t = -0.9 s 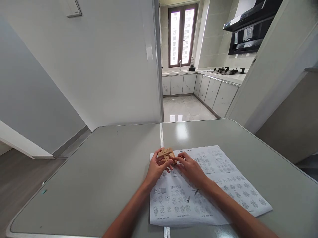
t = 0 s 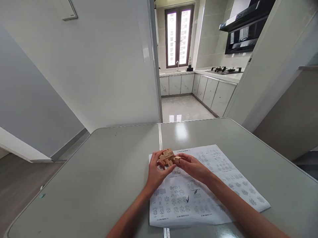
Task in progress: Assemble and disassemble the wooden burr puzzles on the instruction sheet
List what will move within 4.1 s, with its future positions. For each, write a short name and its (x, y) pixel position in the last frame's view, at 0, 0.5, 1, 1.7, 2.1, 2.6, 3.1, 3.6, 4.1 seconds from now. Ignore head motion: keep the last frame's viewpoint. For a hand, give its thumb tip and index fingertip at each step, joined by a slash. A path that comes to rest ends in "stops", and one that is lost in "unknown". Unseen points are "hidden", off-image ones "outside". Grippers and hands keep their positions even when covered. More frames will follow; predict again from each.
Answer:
light wooden block burr puzzle: (167, 159) (170, 161) (171, 162) (171, 163) (172, 165) (189, 147) (203, 146) stops
left hand: (174, 165)/(168, 152) (175, 169)/(170, 154) (178, 170)/(172, 156) (179, 172)/(172, 155) (177, 172)/(174, 157) (170, 166)/(162, 150) (168, 164)/(162, 151) (169, 165)/(163, 151) (168, 164)/(160, 156)
right hand: (180, 160)/(174, 157) (178, 162)/(175, 157) (177, 165)/(175, 158) (177, 161)/(173, 162) (176, 161)/(174, 166) (188, 149)/(189, 149) (199, 145)/(201, 146) (201, 143)/(203, 146) (198, 145)/(201, 149)

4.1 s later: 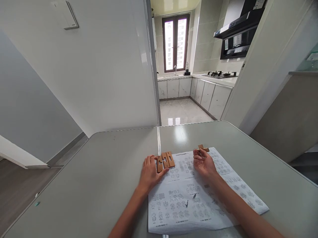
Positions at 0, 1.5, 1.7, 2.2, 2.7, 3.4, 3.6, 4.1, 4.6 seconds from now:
flat slotted wooden piece: (160, 164) (168, 154) (175, 157) (174, 159) (174, 161) (174, 162) (175, 162) (176, 162) (177, 160)
flat notched wooden piece: (170, 159) (180, 155) (178, 153) (176, 154) (174, 156) (174, 156) (174, 156) (174, 157) (171, 162)
left hand: (167, 168)/(159, 160) (164, 159)/(167, 161) (170, 164)/(170, 166) (170, 165)/(171, 169) (170, 165)/(173, 169) (170, 165)/(174, 168) (170, 165)/(174, 169) (171, 166)/(173, 171) (171, 166)/(171, 174)
right hand: (197, 148)/(200, 152) (179, 157)/(181, 164) (181, 154)/(180, 163) (180, 158)/(173, 152) (178, 161)/(171, 152) (177, 166)/(171, 152) (177, 166)/(171, 153) (177, 167)/(171, 153) (173, 170)/(166, 157)

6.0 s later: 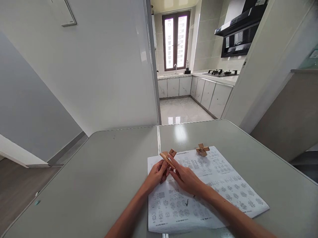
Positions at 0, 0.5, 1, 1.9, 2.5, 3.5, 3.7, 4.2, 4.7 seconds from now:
flat slotted wooden piece: (170, 156) (171, 157) (157, 151) (162, 153) (162, 152) (160, 152) (162, 152) (166, 155) (166, 155)
flat notched wooden piece: (167, 159) (167, 159) (157, 155) (161, 157) (161, 156) (160, 155) (161, 156) (164, 158) (164, 159)
flat notched wooden piece: (165, 156) (165, 156) (165, 156) (165, 164) (174, 159) (173, 156) (173, 157) (169, 158) (167, 161)
left hand: (168, 162)/(169, 170) (169, 163)/(170, 170) (158, 156)/(161, 161) (162, 158)/(163, 163) (162, 157)/(164, 163) (160, 156)/(162, 162) (161, 157)/(163, 164) (165, 159)/(167, 167) (166, 160)/(166, 168)
right hand: (172, 172)/(169, 155) (172, 173)/(167, 156) (174, 169)/(168, 158) (169, 171)/(165, 163) (175, 166)/(175, 166) (179, 157)/(178, 161) (180, 156)/(176, 159) (179, 160)/(172, 158) (177, 162)/(170, 160)

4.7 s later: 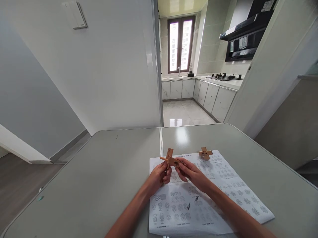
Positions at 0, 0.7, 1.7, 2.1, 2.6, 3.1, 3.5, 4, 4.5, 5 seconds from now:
flat slotted wooden piece: (169, 157) (172, 160) (175, 165) (174, 160) (192, 152) stops
flat notched wooden piece: (166, 160) (171, 163) (176, 167) (175, 160) (192, 152) stops
flat notched wooden piece: (172, 161) (171, 164) (172, 167) (173, 158) (190, 150) (193, 150) stops
left hand: (168, 162)/(168, 169) (171, 166)/(172, 174) (177, 176)/(179, 184) (172, 167)/(174, 178) (171, 166)/(171, 173) (171, 166)/(170, 173) stops
right hand: (180, 164)/(172, 161) (179, 164)/(175, 167) (179, 164)/(178, 167) (181, 163)/(177, 164) (189, 154)/(189, 153) (191, 153)/(192, 151) (191, 153)/(192, 153) (181, 160)/(180, 164) (179, 161)/(178, 166) (178, 162)/(178, 167)

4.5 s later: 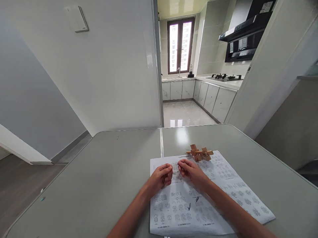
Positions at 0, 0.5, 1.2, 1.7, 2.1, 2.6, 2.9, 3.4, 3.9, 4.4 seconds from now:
light wooden block burr puzzle: (206, 154) (206, 154) (206, 154) (206, 154) (206, 154) (206, 153) (206, 153) (201, 147) (172, 171) (173, 168)
left hand: (172, 168)/(169, 173) (173, 168)/(170, 172) (174, 170)/(171, 174) (172, 170)/(173, 171) (173, 170)/(172, 171) (173, 170)/(173, 170) (174, 171)/(173, 171) (174, 170)/(173, 170) (183, 181)/(177, 161) (180, 178)/(174, 160)
right hand: (180, 162)/(179, 166) (179, 163)/(179, 168) (179, 163)/(179, 168) (179, 163)/(179, 168) (193, 152)/(195, 162) (212, 147)/(213, 146) (209, 148)/(208, 150) (208, 147)/(206, 147) (178, 168)/(178, 169) (179, 167)/(175, 170)

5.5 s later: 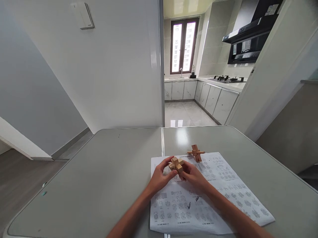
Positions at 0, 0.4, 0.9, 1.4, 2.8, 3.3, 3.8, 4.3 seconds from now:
light wooden block burr puzzle: (176, 167) (173, 165) (173, 168) (173, 170) (176, 175) (176, 167) (174, 167) (174, 163)
light wooden puzzle bar: hidden hidden hidden hidden hidden hidden (174, 167) (158, 154)
left hand: (178, 172)/(175, 158) (179, 171)/(174, 160) (177, 171)/(174, 169) (178, 175)/(172, 170) (181, 184)/(180, 172) (180, 181)/(178, 163) (179, 174)/(176, 161) (163, 157)/(157, 149)
right hand: (178, 170)/(175, 170) (176, 169)/(174, 165) (175, 173)/(179, 179) (174, 174)/(175, 179) (183, 173)/(181, 185) (181, 169)/(174, 174) (178, 170)/(175, 174) (177, 167)/(177, 172)

